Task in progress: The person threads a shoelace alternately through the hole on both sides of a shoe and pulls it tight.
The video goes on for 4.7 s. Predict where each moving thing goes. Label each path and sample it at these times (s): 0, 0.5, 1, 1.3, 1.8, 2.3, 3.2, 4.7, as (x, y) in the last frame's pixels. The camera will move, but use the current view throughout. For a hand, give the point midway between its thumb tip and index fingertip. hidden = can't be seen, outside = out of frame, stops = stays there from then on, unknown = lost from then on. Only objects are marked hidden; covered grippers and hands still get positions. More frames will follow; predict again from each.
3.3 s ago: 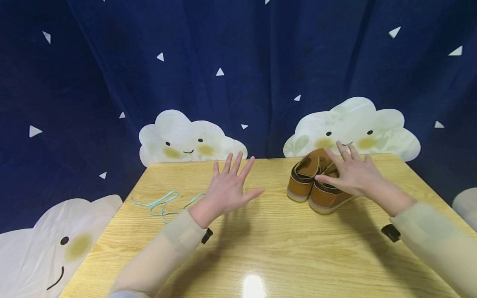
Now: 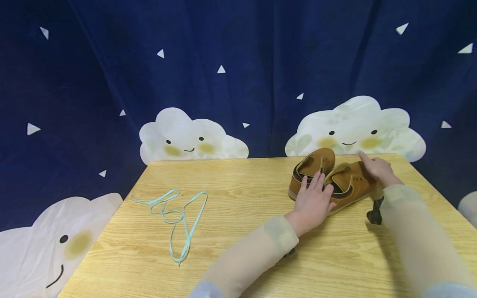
brown leather shoe: (349, 184) (353, 185) (346, 181) (344, 179) (328, 177) (298, 179) (276, 204) (266, 215)
left hand: (333, 199) (332, 203) (324, 200) (320, 198) (295, 190) (263, 187) (237, 204) (230, 210)
right hand: (371, 158) (376, 160) (373, 156) (373, 155) (363, 153) (343, 160) (322, 198) (310, 210)

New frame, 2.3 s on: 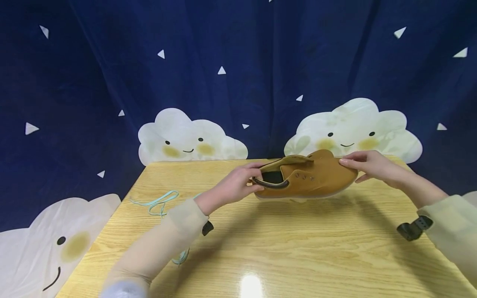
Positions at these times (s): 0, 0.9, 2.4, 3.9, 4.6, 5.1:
brown leather shoe: (306, 178) (281, 203) (269, 213) stops
left hand: (264, 188) (238, 205) (230, 211) (228, 197) (180, 183) (139, 201)
right hand: (342, 161) (322, 198) (310, 210) (281, 207) stops

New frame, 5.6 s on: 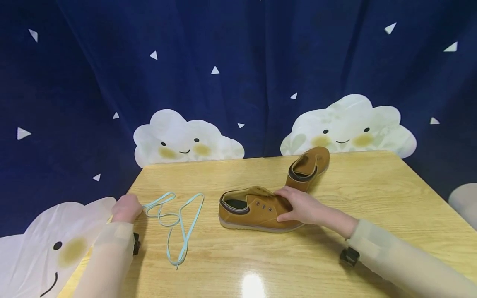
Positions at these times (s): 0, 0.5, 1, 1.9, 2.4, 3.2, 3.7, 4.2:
light blue shoelace: (177, 222) (177, 222) (177, 222) (177, 222) (177, 221) (181, 216) (193, 220) (180, 214)
left hand: (138, 206) (148, 200) (152, 199) (154, 199) (162, 177) (189, 155) (222, 173) (248, 192)

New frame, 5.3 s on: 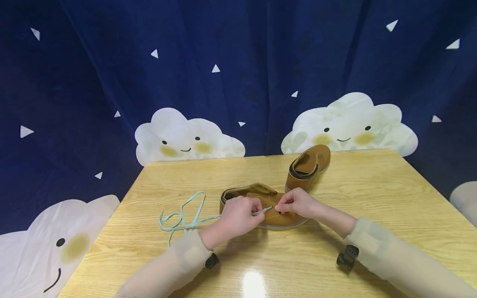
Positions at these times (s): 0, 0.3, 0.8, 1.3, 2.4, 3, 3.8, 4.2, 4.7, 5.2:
left hand: (263, 214) (264, 215) (264, 216) (270, 214) (271, 207) (271, 202) (272, 207) stops
right hand: (280, 209) (279, 210) (279, 209) (279, 209) (279, 210) (279, 210) (280, 207) (281, 208) (277, 208) (286, 192)

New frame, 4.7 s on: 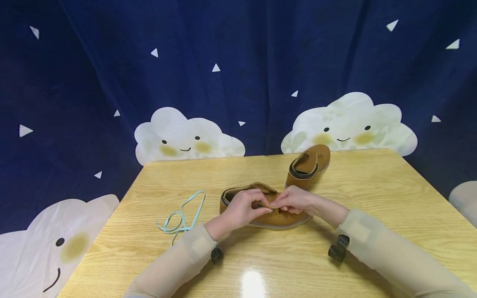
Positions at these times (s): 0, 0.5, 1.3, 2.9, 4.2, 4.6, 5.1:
light blue shoelace: (184, 222) (187, 222) (272, 207) (297, 191) (275, 205) (273, 205) (268, 210)
left hand: (272, 209) (273, 208) (272, 206) (272, 206) (268, 185) stops
right hand: (278, 208) (286, 192) (326, 157) (440, 102) (317, 156) (298, 173) (284, 189)

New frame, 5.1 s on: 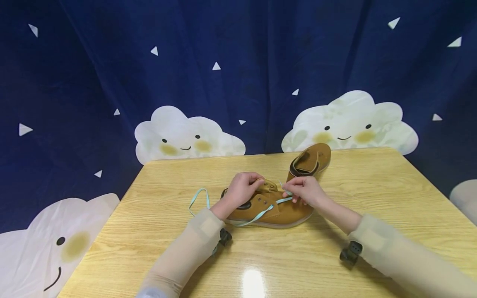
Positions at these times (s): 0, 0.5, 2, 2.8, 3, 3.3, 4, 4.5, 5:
left hand: (267, 181) (267, 181) (267, 179) (273, 184) (272, 183) (269, 180) (247, 165) (220, 156) (188, 152)
right hand: (285, 188) (278, 194) (275, 187) stops

